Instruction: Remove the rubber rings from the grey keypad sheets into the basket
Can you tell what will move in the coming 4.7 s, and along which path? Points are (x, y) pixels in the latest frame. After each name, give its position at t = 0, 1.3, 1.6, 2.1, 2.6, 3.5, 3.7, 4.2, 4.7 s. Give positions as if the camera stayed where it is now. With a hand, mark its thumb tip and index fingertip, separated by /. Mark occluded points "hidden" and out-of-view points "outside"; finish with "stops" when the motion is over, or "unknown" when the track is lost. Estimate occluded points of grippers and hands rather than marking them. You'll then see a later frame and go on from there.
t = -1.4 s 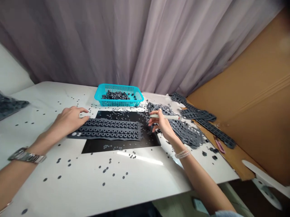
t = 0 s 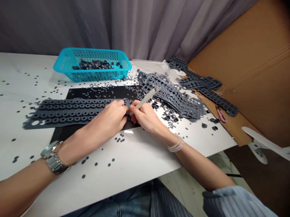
white taped craft knife: (145, 99) (152, 99) (145, 102) (141, 102) (154, 97) (141, 103) (139, 104) (136, 104) (142, 102)
handful of small rubber rings: hidden (110, 113) (110, 111) (109, 108) (109, 104) hidden hidden (117, 113) (88, 113)
left hand: (124, 114)/(125, 117) (106, 114)/(109, 104) (117, 114)/(121, 114) (122, 114)/(124, 119) (108, 103)/(107, 103) (114, 118)/(118, 113) (115, 118)/(119, 113) (112, 112)/(112, 115) (99, 101)/(98, 100)
right hand: (131, 107)/(133, 114) (133, 102)/(133, 108) (128, 106)/(129, 114) (127, 108)/(130, 116) (134, 99)/(133, 106) (123, 107)/(123, 115) (123, 108)/(123, 115) (123, 109)/(124, 117) (127, 100)/(127, 108)

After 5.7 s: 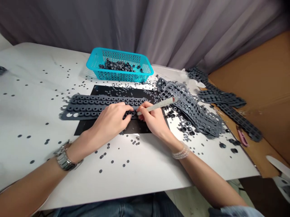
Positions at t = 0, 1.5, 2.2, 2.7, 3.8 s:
white taped craft knife: (157, 105) (175, 106) (155, 107) (152, 107) (157, 105)
left hand: (130, 113)/(134, 110) (123, 102)/(124, 98) (128, 112)/(130, 110) (129, 114)/(131, 114) (128, 111)/(127, 111)
right hand: (141, 107)/(139, 113) (153, 101)/(151, 108) (137, 107)/(138, 114) (135, 107)/(137, 115) (137, 105)/(138, 110)

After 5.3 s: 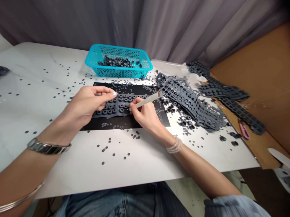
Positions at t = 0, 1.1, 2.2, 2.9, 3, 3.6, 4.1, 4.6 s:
white taped craft knife: (147, 101) (148, 119) (167, 105) (149, 105) (147, 105) (138, 97) (151, 99) (156, 97)
handful of small rubber rings: hidden (111, 103) (112, 108) hidden hidden hidden (99, 102) (102, 102)
left hand: (119, 98)/(117, 98) (129, 106)/(128, 100) (122, 99)/(126, 97) (120, 112)/(122, 107) (120, 112)/(123, 107) (121, 111)/(122, 115) (112, 92)/(110, 95) (111, 92)/(116, 89)
right hand: (131, 103)/(133, 111) (133, 104)/(128, 103) (160, 95)/(159, 98) (126, 105)/(130, 110) (126, 105)/(130, 112) (126, 104)/(128, 112) (131, 100)/(133, 109) (136, 93)/(137, 101)

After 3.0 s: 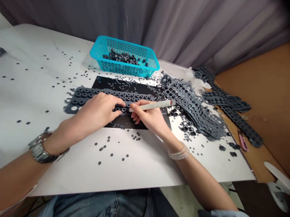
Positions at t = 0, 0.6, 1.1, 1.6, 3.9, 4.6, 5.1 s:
white taped craft knife: (152, 106) (143, 97) (156, 101) (162, 99) (175, 98) (146, 98) (144, 98)
grey rubber keypad sheet: (110, 102) (109, 101) (117, 98) stops
left hand: (122, 110)/(125, 105) (123, 109)/(123, 113) (116, 88)/(113, 91) (115, 88)/(120, 86) (120, 90)/(123, 91) (124, 107)/(125, 108) (118, 100)/(119, 103)
right hand: (130, 103)/(132, 111) (129, 102)/(131, 111) (135, 99)/(136, 108) (142, 92)/(142, 101) (151, 89)/(151, 96) (127, 97)/(131, 107) (128, 98)/(131, 107)

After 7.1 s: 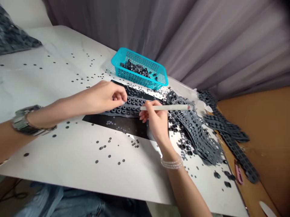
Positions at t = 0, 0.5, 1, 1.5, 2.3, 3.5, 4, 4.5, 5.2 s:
white taped craft knife: (165, 108) (150, 108) (147, 108) (158, 107) (148, 110) (132, 126) (138, 123) (214, 116) (148, 113)
left hand: (123, 102)/(125, 103) (124, 114)/(125, 114) (126, 107)/(125, 111) unknown
right hand: (147, 99)/(146, 108) (131, 104)/(133, 113) (131, 105)/(132, 114) (139, 100)/(141, 110) (128, 105)/(131, 115) (129, 109)/(126, 110) (137, 107)/(133, 106) (201, 97)/(183, 103) (126, 107)/(128, 116)

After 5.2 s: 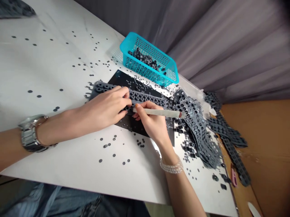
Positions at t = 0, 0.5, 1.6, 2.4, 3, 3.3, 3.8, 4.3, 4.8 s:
white taped craft knife: (158, 113) (157, 114) (169, 113) (162, 113) (233, 135) (165, 113) (152, 113) (151, 114) (165, 114)
handful of small rubber rings: hidden hidden (128, 95) (126, 89) hidden hidden hidden hidden (120, 92)
left hand: (126, 109)/(127, 110) (128, 109)/(127, 112) (126, 93)/(129, 90) (126, 89)/(128, 89) (177, 103)/(181, 92) (124, 106)/(126, 107) (121, 112)/(120, 112) unknown
right hand: (135, 103)/(135, 113) (135, 104)/(135, 112) (146, 98)/(144, 108) (139, 98)/(138, 110) (224, 98)/(212, 103) (145, 99)/(143, 109) (130, 103)/(132, 113) (129, 104)/(131, 114) (144, 97)/(141, 107)

